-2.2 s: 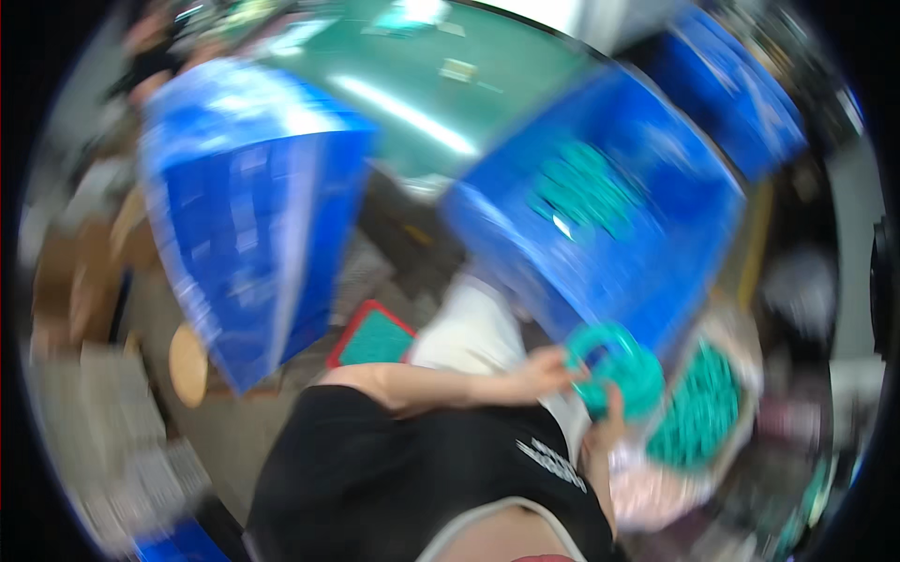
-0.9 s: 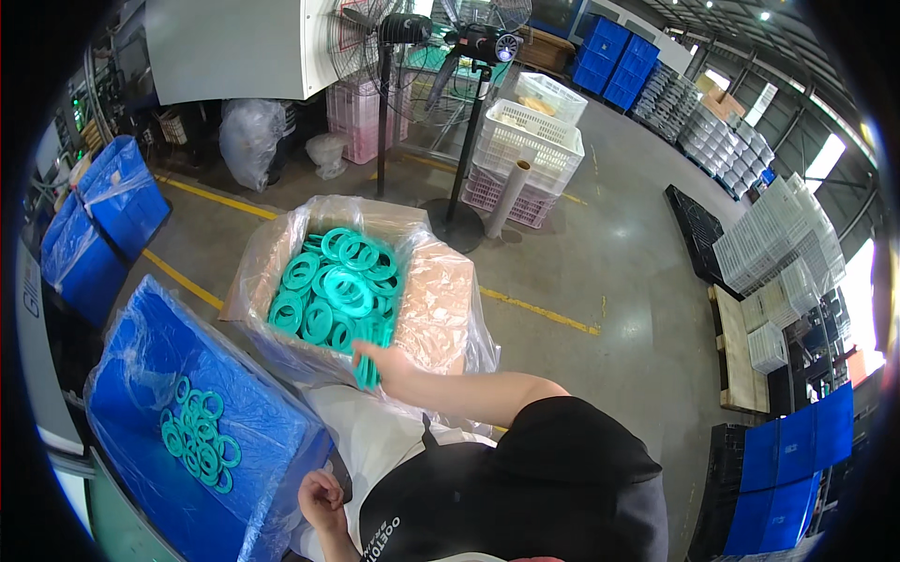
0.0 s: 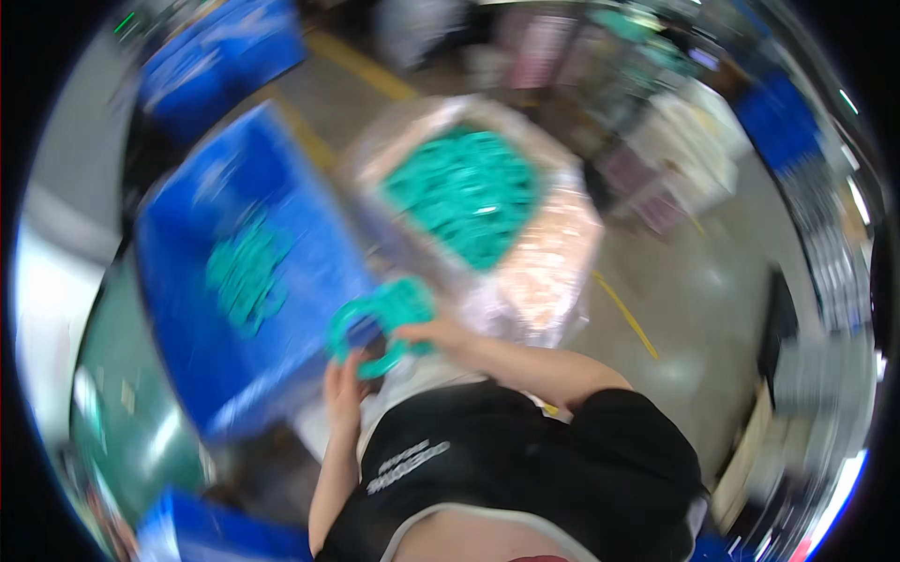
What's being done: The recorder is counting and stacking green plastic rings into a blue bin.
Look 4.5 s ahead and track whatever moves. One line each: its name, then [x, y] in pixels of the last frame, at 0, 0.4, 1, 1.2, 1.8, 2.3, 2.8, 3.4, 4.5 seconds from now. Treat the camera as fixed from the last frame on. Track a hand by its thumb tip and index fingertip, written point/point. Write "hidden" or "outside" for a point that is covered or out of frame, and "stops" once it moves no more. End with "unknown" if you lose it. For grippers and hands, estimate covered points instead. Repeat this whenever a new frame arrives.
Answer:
handful of green plastic rings: [385, 323] [388, 338] [389, 360] [395, 357] [416, 324] [398, 338] [379, 344] [389, 350] [427, 274]
left hand: [349, 356]/[357, 356] [351, 369]/[368, 367] [358, 377]/[365, 377] [357, 369]/[354, 371] [363, 353]/[381, 371] [350, 362]/[373, 369] [371, 370]/[369, 365] [350, 361]/[370, 368] [317, 357]/[330, 369]
right hand: [396, 334]/[395, 323] [399, 341]/[397, 330] [407, 367]/[402, 357] [410, 363]/[407, 354] [423, 368]/[420, 347] [410, 387]/[398, 363] [398, 351]/[400, 343] [402, 349]/[403, 336] [440, 277]/[437, 279]

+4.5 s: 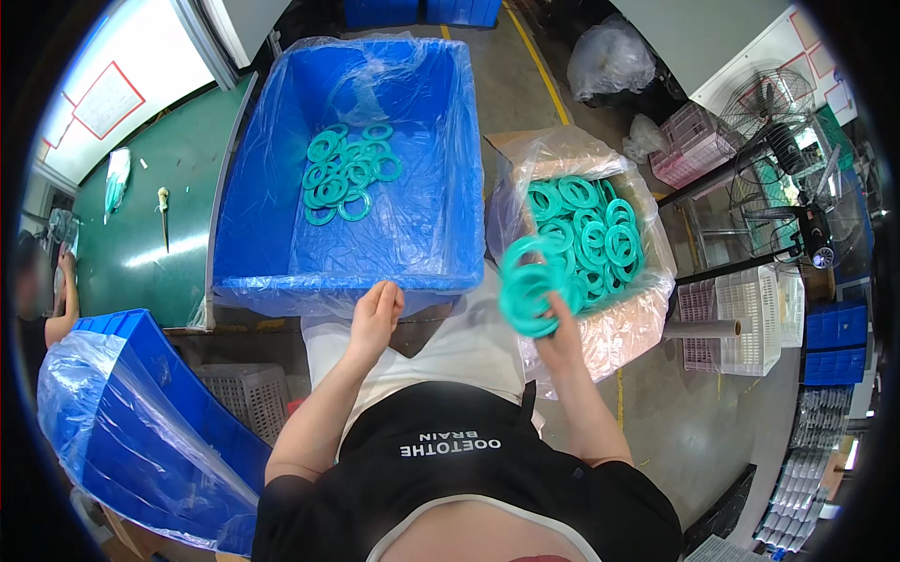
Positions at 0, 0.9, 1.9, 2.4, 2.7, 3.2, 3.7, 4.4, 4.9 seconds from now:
handful of green plastic rings: [534, 288] [537, 290] [483, 326] [469, 338] [480, 331] [468, 336] [471, 328] [492, 317] [488, 319]
left hand: [393, 289]/[396, 307] [423, 319]/[440, 326] [425, 310]/[425, 313] [439, 315]/[455, 328] [436, 325]/[445, 339] [430, 323]/[431, 338] [420, 314]/[413, 324] [424, 312]/[442, 328] [427, 317]/[424, 319]
right hand: [544, 298]/[538, 298] [515, 316]/[524, 309] [494, 329]/[497, 314] [467, 378]/[477, 352] [468, 371]/[482, 354] [479, 344]/[479, 331] [483, 338]/[485, 333] [504, 319]/[510, 310] [494, 328]/[499, 318]

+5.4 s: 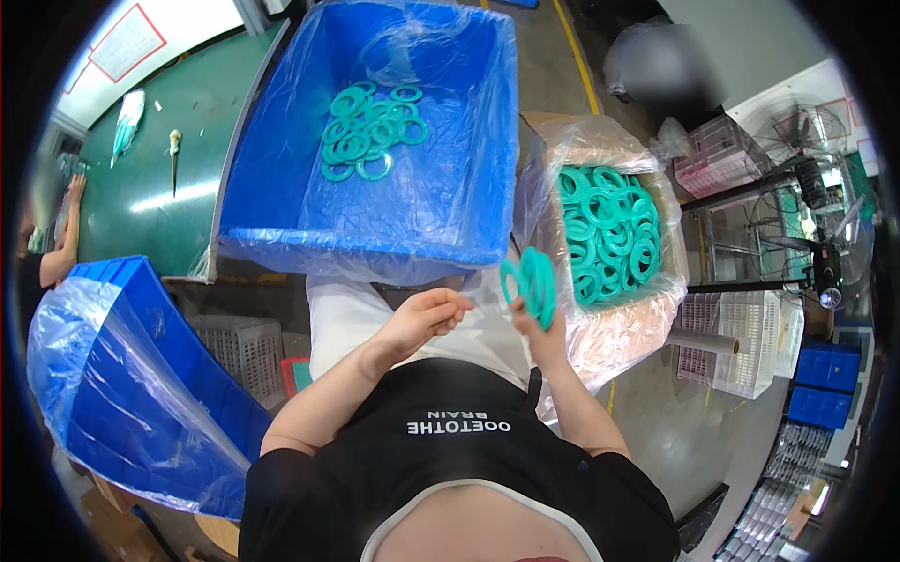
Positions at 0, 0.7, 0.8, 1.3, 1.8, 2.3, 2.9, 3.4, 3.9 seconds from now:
handful of green plastic rings: [532, 288] [585, 284] [572, 274] [495, 286] [491, 291] [546, 275] [480, 301] [490, 290] [490, 287]
left hand: [453, 300]/[464, 309] [443, 298]/[454, 304] [443, 296]/[452, 305] [448, 300]/[467, 305] [444, 293]/[442, 293] [455, 302]/[464, 312] [436, 287]/[451, 298] [445, 296]/[454, 300] [454, 301]/[459, 304]
right hand: [514, 314]/[520, 307] [550, 304]/[549, 311] [551, 291]/[552, 298] [507, 291]/[507, 290] [494, 307]/[499, 311] [554, 278]/[540, 282] [472, 335]/[480, 317] [516, 277]/[502, 279] [490, 306]/[493, 305]

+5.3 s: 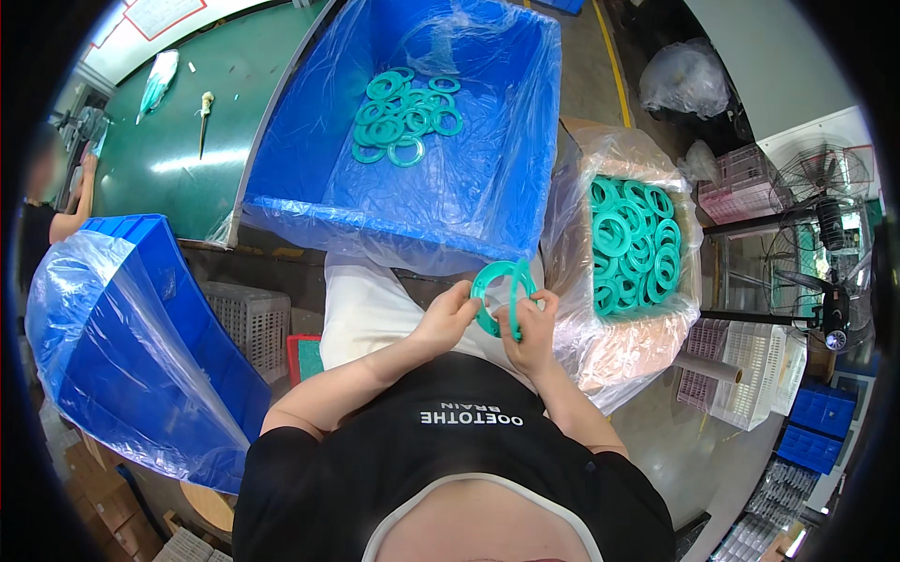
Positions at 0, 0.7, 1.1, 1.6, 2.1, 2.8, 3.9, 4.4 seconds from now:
handful of green plastic rings: [506, 298] [503, 297] [503, 297] [609, 247] [494, 300] [461, 287] hidden hidden
left hand: [478, 298]/[481, 302] [467, 290]/[479, 304] [467, 285]/[457, 281] [487, 291]/[496, 302] [474, 283]/[476, 304] [439, 301]/[449, 302] [267, 328]/[268, 321] [222, 219]/[235, 214]
right hand: [496, 318]/[503, 312] [524, 288]/[515, 292] [526, 295]/[517, 295] [607, 279]/[605, 269] [517, 295]/[514, 292] [477, 306]/[479, 304] [653, 213]/[644, 219] unknown

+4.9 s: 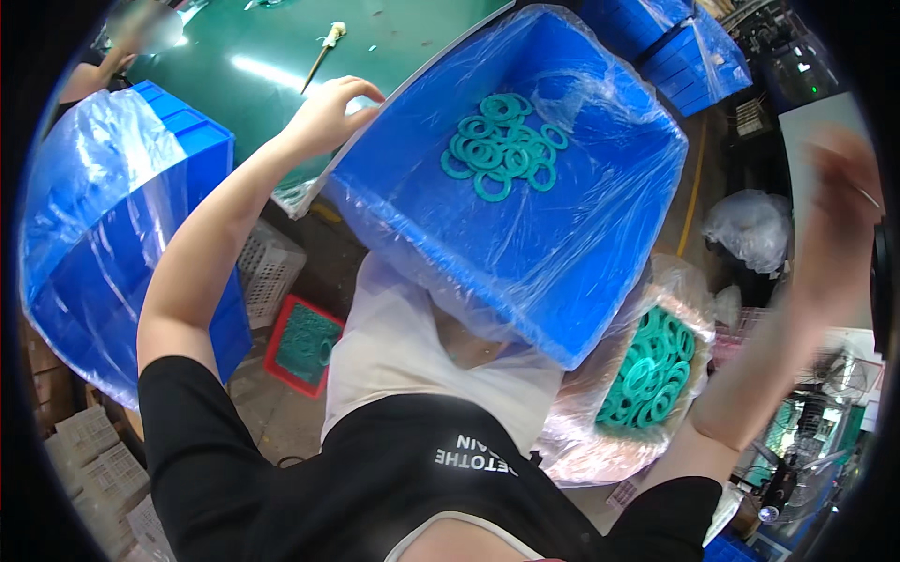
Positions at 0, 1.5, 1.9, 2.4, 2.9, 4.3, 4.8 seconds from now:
small stack of green plastic rings: hidden [461, 156] [457, 153] [457, 154] [445, 225] [454, 242] [497, 193]
left hand: [366, 114]/[374, 101] [426, 27]/[425, 32] [424, 27]/[423, 31] [423, 27]/[424, 31] [422, 29]/[424, 32] [423, 31]/[424, 32] [430, 29]/[430, 30]

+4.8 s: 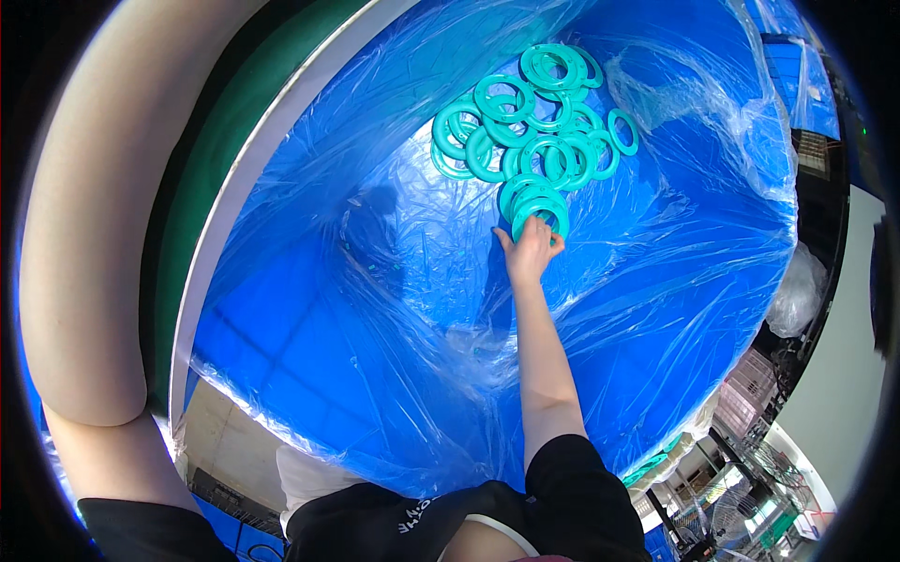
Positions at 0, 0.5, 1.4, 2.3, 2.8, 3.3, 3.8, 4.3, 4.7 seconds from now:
small stack of green plastic rings: [539, 216] [551, 165] [443, 275] stops
stack of green plastic rings: hidden hidden hidden [507, 165] [514, 127] [466, 143] [510, 186] [514, 236] [460, 288]
right hand: [509, 230]/[527, 220] [525, 183]/[541, 178] [494, 214]/[512, 199] [497, 169]/[502, 172] [487, 146]/[504, 140] [447, 174]/[459, 151] [521, 182]/[530, 175] [527, 233]/[537, 212] [473, 279]/[471, 244]

